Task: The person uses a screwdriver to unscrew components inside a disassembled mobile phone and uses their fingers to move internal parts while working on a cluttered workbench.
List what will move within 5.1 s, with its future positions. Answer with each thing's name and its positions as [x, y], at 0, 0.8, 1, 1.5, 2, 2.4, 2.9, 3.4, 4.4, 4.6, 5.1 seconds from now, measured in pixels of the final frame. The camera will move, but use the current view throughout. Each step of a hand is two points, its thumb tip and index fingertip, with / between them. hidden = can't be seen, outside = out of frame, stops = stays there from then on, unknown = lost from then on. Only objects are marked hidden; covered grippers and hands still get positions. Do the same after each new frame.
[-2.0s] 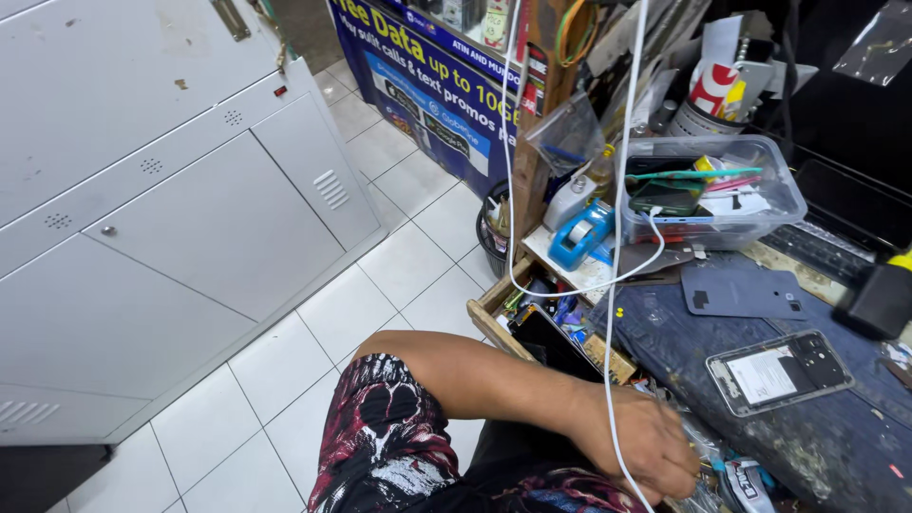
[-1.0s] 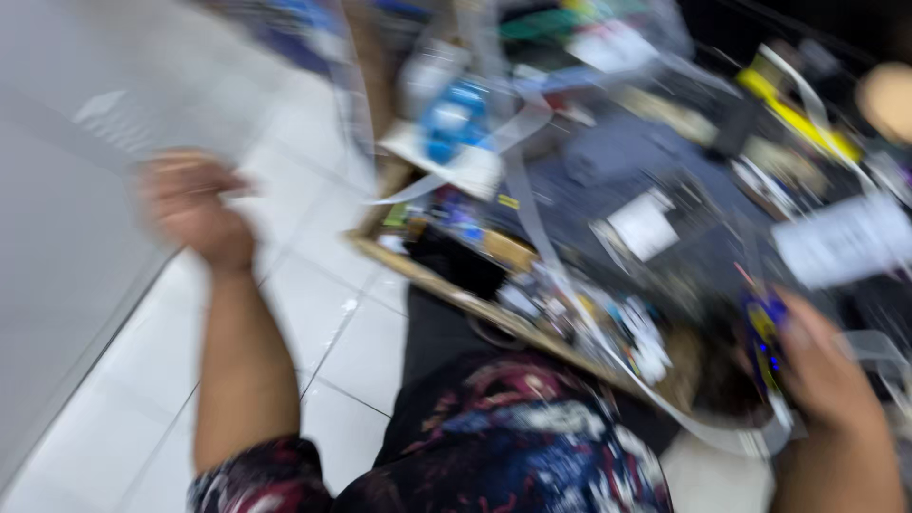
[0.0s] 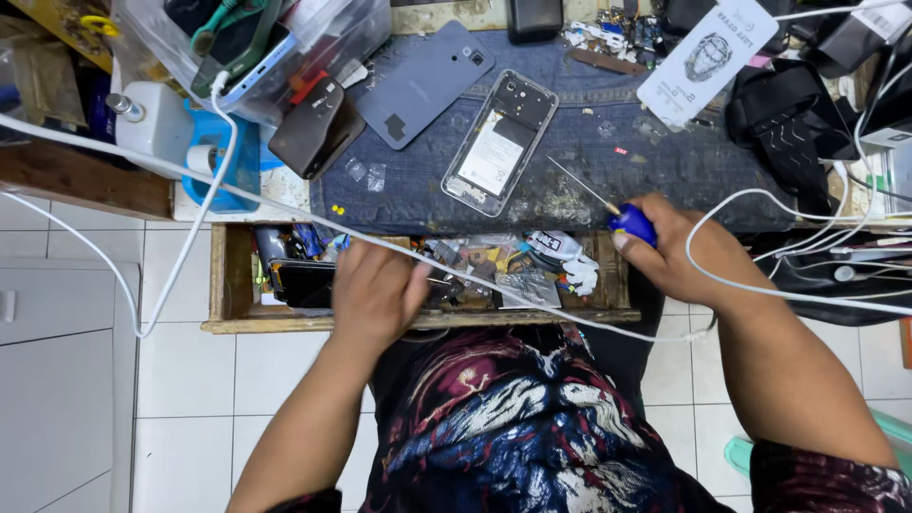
blue electric screwdriver tool: [633, 225] [612, 222] [607, 223] [604, 222] [603, 223] [603, 223] [601, 224] [601, 225] [589, 236] stops
left hand: [422, 268]/[405, 261] [508, 225]/[472, 153] [507, 224]/[470, 154] [507, 227]/[468, 156] [507, 226]/[465, 156] [508, 227]/[464, 157] stops
right hand: [617, 240]/[630, 209] [598, 235]/[617, 212] [593, 237]/[609, 213] [590, 238]/[609, 212] [587, 238]/[604, 212] [589, 240]/[606, 213] [588, 240]/[603, 207] [587, 243]/[600, 206] [579, 253]/[586, 211] stops

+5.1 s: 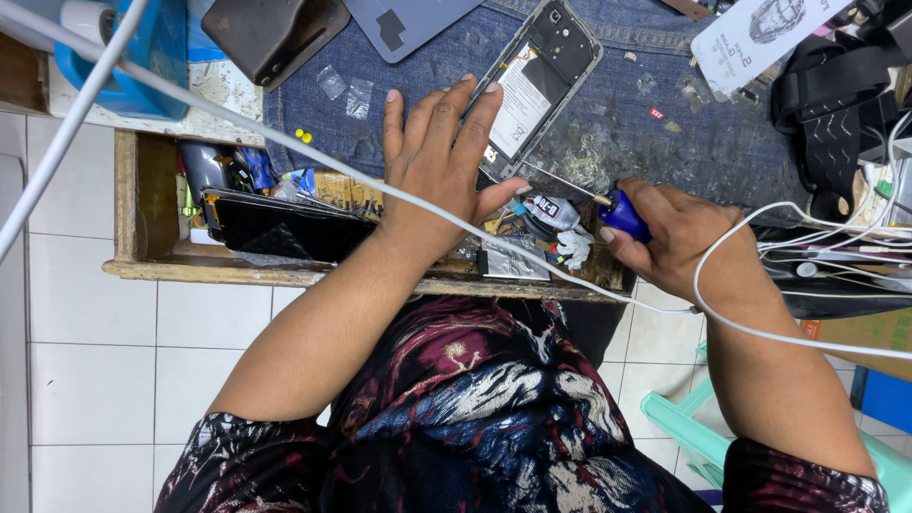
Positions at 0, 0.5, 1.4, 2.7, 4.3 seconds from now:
blue electric screwdriver tool: [623, 217] [623, 215] [625, 217] [626, 218] [666, 155]
left hand: [528, 190]/[492, 91] [528, 190]/[494, 90] [528, 192]/[496, 91] [530, 193]/[501, 92] outside
right hand: [607, 234]/[624, 184] [602, 231]/[627, 184] [607, 235]/[626, 185] [607, 235]/[627, 184] [633, 157]/[638, 122]

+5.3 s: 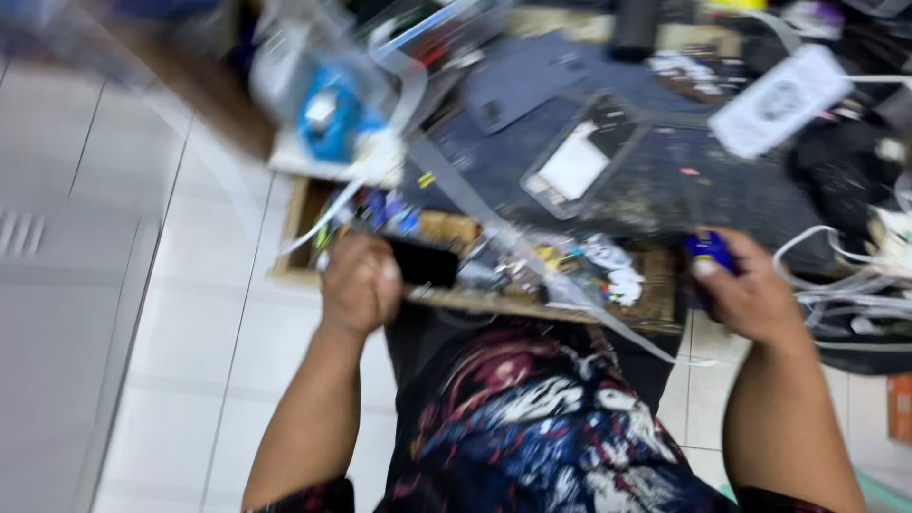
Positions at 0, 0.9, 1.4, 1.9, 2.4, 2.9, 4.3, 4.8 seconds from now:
opened phone with exposed battery: [583, 155] [610, 188] [587, 170] [564, 182] [567, 183] [569, 182] [567, 197] [567, 201]
blue electric screwdriver tool: [710, 256] [729, 305] [690, 301] [659, 271] [656, 268] [653, 263] stops
left hand: [390, 247]/[388, 253] [670, 162]/[673, 104] [577, 99]/[560, 105] [525, 134]/[526, 111] [531, 133]/[532, 115] [532, 132]/[533, 116] [541, 142]/[545, 131] [543, 149]/[550, 136]
right hand: [699, 265]/[700, 240] [722, 315]/[716, 285] [685, 306]/[671, 286] [645, 280]/[658, 256] [643, 274]/[658, 251] [640, 272]/[659, 245] [637, 281]/[659, 245] [630, 275]/[651, 240]

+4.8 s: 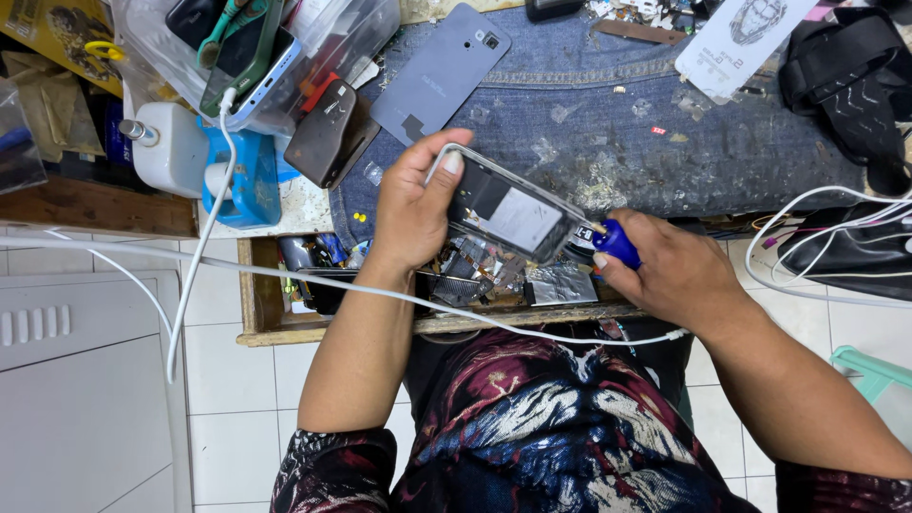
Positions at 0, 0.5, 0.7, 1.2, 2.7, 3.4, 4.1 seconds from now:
left hand: [458, 159]/[467, 138] [445, 155]/[452, 131] [444, 155]/[451, 134] [443, 153]/[448, 131] [444, 157]/[453, 135] [450, 160]/[459, 140] [452, 153]/[455, 131]
right hand: [597, 263]/[614, 217] [613, 270]/[629, 228] [610, 270]/[625, 229] [611, 268]/[626, 226] [607, 266]/[620, 222] stops

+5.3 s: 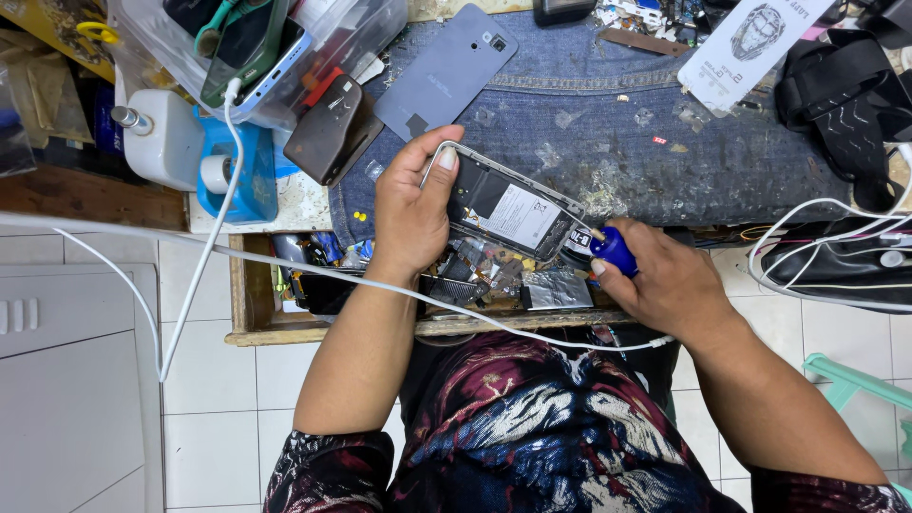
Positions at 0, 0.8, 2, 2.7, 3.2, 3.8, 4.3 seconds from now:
opened phone with exposed battery: [506, 204] [507, 205] [499, 180] [470, 212] stops
blue electric screwdriver tool: [613, 251] [608, 246] [620, 247] [631, 263] [617, 313] [666, 333] [608, 334]
left hand: [454, 154]/[458, 132] [457, 154]/[464, 133] [448, 141]/[427, 109] [525, 240]/[547, 220] [505, 322]/[499, 300] [284, 347]/[282, 334] [319, 329]/[310, 338]
right hand: [596, 265]/[614, 223] [592, 264]/[610, 220] [605, 264]/[611, 227] [614, 284]/[616, 241] [614, 342]/[609, 290] [650, 370]/[645, 303] [590, 364]/[591, 302]

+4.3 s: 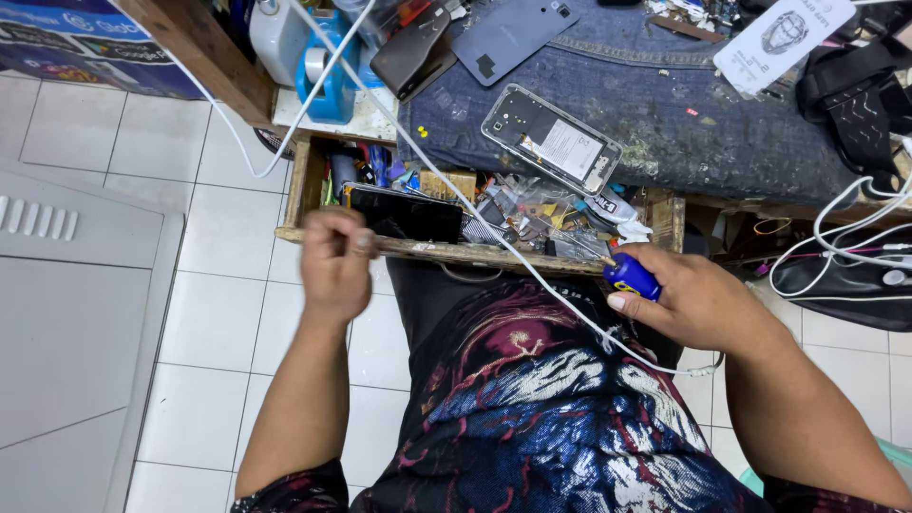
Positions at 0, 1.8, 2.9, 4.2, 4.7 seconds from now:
opened phone with exposed battery: [551, 140] [551, 140] [604, 139] [587, 129] [581, 133]
blue electric screwdriver tool: [631, 276] [650, 253] [671, 226] [656, 180] [659, 178]
left hand: [369, 227]/[357, 237] [468, 512]/[551, 501] [599, 125]/[575, 106] [598, 123]/[600, 93] [593, 130]/[600, 100]
right hand: [612, 300]/[618, 249] [633, 273]/[647, 236] [658, 232]/[654, 212] [639, 191]/[664, 159] [639, 192]/[663, 155]

